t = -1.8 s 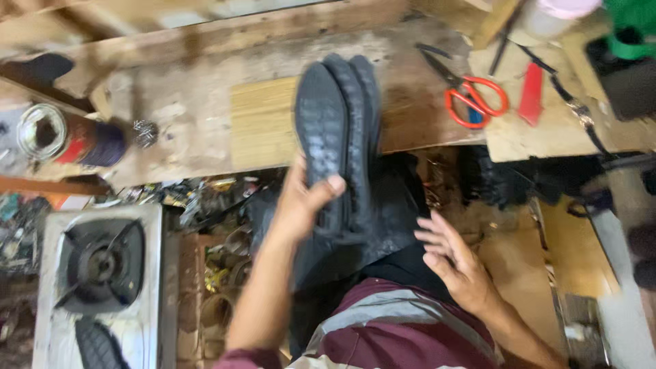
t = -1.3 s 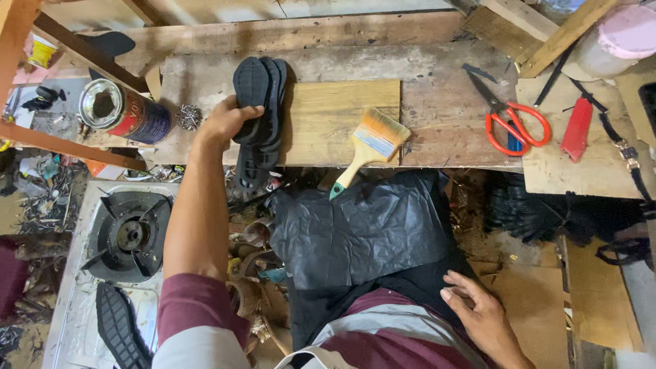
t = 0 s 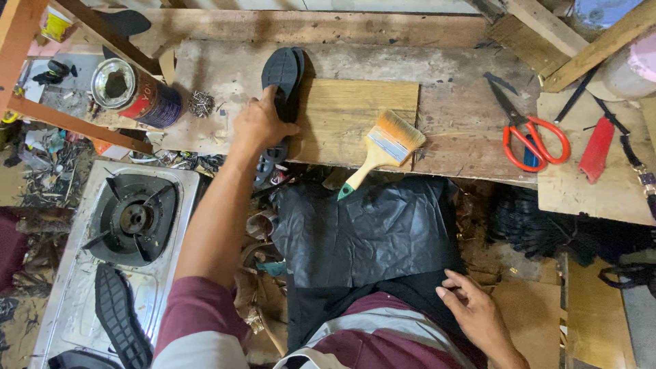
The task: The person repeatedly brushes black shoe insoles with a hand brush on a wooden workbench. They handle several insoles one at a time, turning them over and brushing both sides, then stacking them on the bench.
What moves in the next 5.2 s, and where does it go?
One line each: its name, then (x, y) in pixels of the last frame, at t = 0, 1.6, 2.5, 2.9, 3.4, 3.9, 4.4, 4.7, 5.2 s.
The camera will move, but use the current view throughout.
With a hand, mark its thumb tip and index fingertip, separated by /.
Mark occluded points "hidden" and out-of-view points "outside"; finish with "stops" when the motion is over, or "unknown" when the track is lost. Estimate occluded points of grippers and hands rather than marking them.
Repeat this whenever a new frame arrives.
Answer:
black shoe sole with grid pattern: hidden outside (490, 348) (488, 340) (515, 311) (398, 259) (400, 249) (393, 244) (359, 209)
black shoe sole with grid pattern: hidden (480, 312) (480, 300) (484, 314) (504, 316) (592, 307) (391, 261) (401, 239) (370, 206)
black shoe sole with grid pattern: (278, 94) hidden hidden hidden (263, 106) stops
left hand: (293, 132)/(268, 89) (298, 158)/(283, 131) (330, 238)/(313, 218) (330, 240)/(320, 227) (496, 322)/(485, 270) (411, 262)/(420, 226) (416, 261)/(430, 229) (404, 239)/(423, 227) (352, 211)/(358, 191)
right hand: (441, 293)/(448, 273) (493, 359)/(504, 354) (495, 320)/(508, 307) (479, 339)/(490, 334) (492, 351)/(499, 332) (622, 328)/(638, 306) (421, 319)/(412, 308) (419, 309)/(432, 266) (396, 260)/(389, 245)

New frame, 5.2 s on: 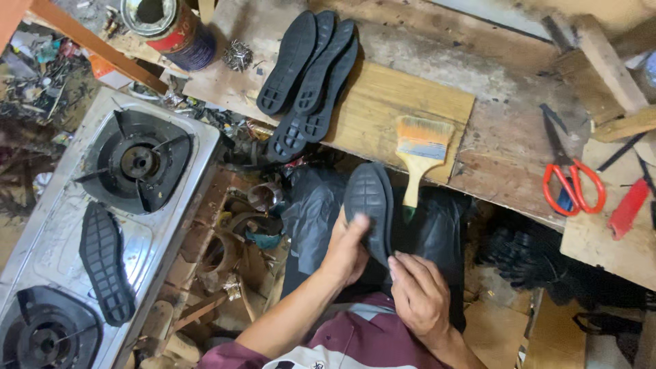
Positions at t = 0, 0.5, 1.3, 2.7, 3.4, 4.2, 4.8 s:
wide brush with green-tipped handle: (420, 156) (420, 156) (420, 156) (428, 140) (480, 121) (418, 159) (386, 206)
black shoe sole with grid pattern: (367, 213) (343, 193) (294, 51) (276, 52) (375, 159) (394, 141) (398, 146)
black shoe sole with grid pattern: (382, 213) (336, 194) (293, 59) (273, 58) stops
left hand: (360, 214)/(369, 192) (328, 192)/(370, 192) (302, 73)/(277, 36) (270, 82)/(256, 54) (343, 197)/(344, 176) (339, 167)/(364, 162) (333, 165)/(371, 162)
right hand: (393, 275)/(391, 258) (343, 277)/(340, 260) (385, 264)/(389, 245) (420, 157)/(428, 136) (453, 137)/(464, 139) (404, 172)/(409, 168) (381, 212)/(384, 199)

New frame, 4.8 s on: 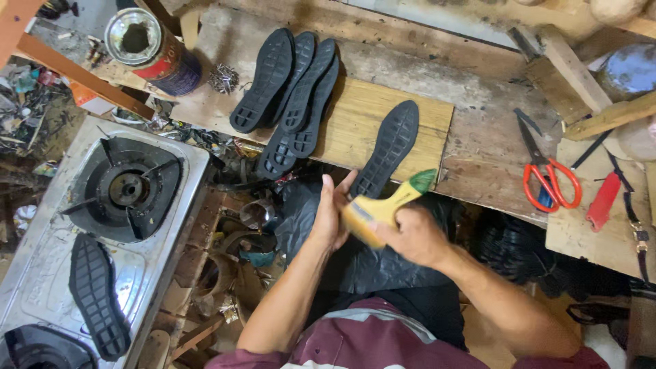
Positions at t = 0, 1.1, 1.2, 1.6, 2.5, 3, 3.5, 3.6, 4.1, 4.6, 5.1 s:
wide brush with green-tipped handle: (379, 211) (373, 161) (367, 194) (369, 183) (436, 108) (417, 90) (355, 166) (387, 119) (429, 134) (530, 130) outside
black shoe sole with grid pattern: (385, 154) (383, 154) (384, 152) (386, 147) (381, 154) (360, 159) (370, 149) (362, 157) (359, 153) (370, 138) (503, 167)
left hand: (326, 176)/(361, 171) (337, 180)/(355, 172) (324, 178)/(356, 174) (320, 171)/(356, 170) (366, 197)/(357, 173) (329, 189)/(343, 187) (316, 181)/(341, 174) (325, 180)/(343, 176) (320, 181)/(333, 172) (359, 180)/(358, 161) (491, 220)/(490, 203)
right hand: (375, 217)/(377, 205) (389, 168)/(392, 167) (376, 196)/(380, 193) (378, 176)/(392, 177) (427, 117)/(438, 117) (400, 113)/(406, 112) (356, 173)/(361, 165) (382, 132)/(384, 122) (416, 150)/(426, 146) (507, 138)/(513, 129) (642, 209)/outside

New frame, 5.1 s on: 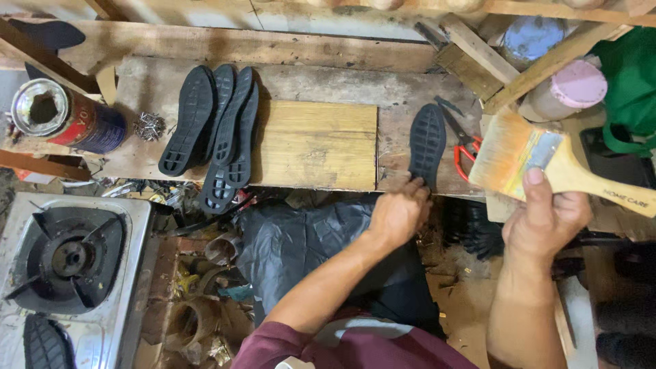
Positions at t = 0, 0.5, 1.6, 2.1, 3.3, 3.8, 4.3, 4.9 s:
wide brush with green-tipped handle: (554, 167) (466, 154) (349, 127) (331, 195) (330, 196) (321, 211) (333, 134) (329, 176)
black shoe sole with grid pattern: (189, 121) (195, 112) (316, 170) (327, 161) (330, 156) (329, 160) (328, 167) (330, 162)
left hand: (431, 203)/(427, 186) (214, 146)/(186, 127) (291, 213)/(285, 193) (294, 211)/(293, 189) (266, 201)/(297, 182) (270, 199)/(297, 182) (298, 200)/(300, 185) (302, 208)/(299, 187)
right hand: (533, 168)/(546, 146) (455, 161)/(462, 145) (339, 148)/(347, 139) (325, 200)/(339, 203) (323, 201)/(331, 198) (318, 213)/(322, 201) (338, 152)/(348, 148) (329, 192)/(345, 188)

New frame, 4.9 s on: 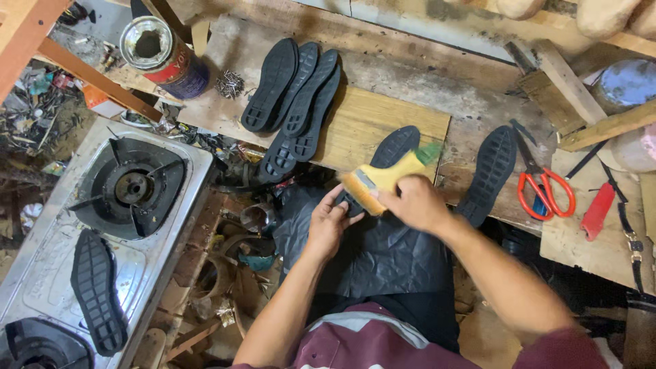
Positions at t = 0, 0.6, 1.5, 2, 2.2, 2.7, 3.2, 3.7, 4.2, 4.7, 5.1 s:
wide brush with green-tipped handle: (381, 180) (432, 152) (368, 153) (412, 133) (391, 215) (369, 259) (368, 253) (364, 241) (379, 248) (401, 235) (443, 140)
black shoe sole with grid pattern: (381, 167) (378, 173) (355, 171) (351, 173) (337, 171) (490, 183) (494, 182) (496, 171) stops
black shoe sole with grid pattern: (270, 85) (270, 85) (270, 85) (270, 85) (270, 85) (270, 85) (270, 85) (270, 85) (276, 84) (341, 123) (373, 175)
left hand: (345, 204)/(346, 184) (352, 207)/(356, 195) (321, 198)/(339, 198) (313, 203)/(326, 197) (319, 208)/(322, 186) (470, 227)/(481, 205) (463, 241)/(480, 222) (489, 235)/(503, 210) (283, 112)/(266, 89) (325, 168)/(311, 145) (337, 204)/(339, 186)
right hand: (379, 196)/(394, 196) (412, 171)/(413, 168) (379, 161)/(388, 163) (396, 153)/(410, 159) (386, 226)/(388, 210) (366, 276)/(377, 274) (368, 272)/(375, 266) (372, 256)/(380, 253) (371, 254)/(379, 255) (393, 243)/(395, 235) (430, 147)/(438, 153)

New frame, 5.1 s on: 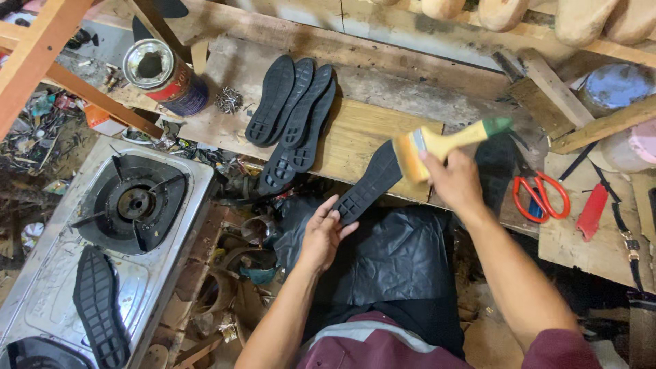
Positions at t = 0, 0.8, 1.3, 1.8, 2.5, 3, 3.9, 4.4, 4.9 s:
wide brush with green-tipped handle: (438, 147) (409, 176) (379, 220) (400, 200) (368, 231) (418, 132) (382, 231) (461, 127) (424, 113)
black shoe sole with grid pattern: (371, 182) (382, 176) (389, 172) (393, 170) (390, 175) (383, 180) (386, 179) (379, 173) (361, 180)
left hand: (337, 212)/(337, 195) (348, 207)/(349, 190) (343, 198)/(349, 184) (336, 197)/(353, 187) (326, 193)/(352, 185) (344, 203)/(346, 189) (340, 208)/(343, 188) (340, 207)/(341, 196) (327, 210)/(331, 197)
right hand: (425, 153)/(433, 159) (390, 192)/(395, 194) (376, 221)/(381, 214) (382, 220)/(389, 221) (366, 233)/(375, 226) (405, 162)/(413, 162) (373, 245)/(375, 234) (438, 137)/(451, 143) (404, 135)/(413, 136)

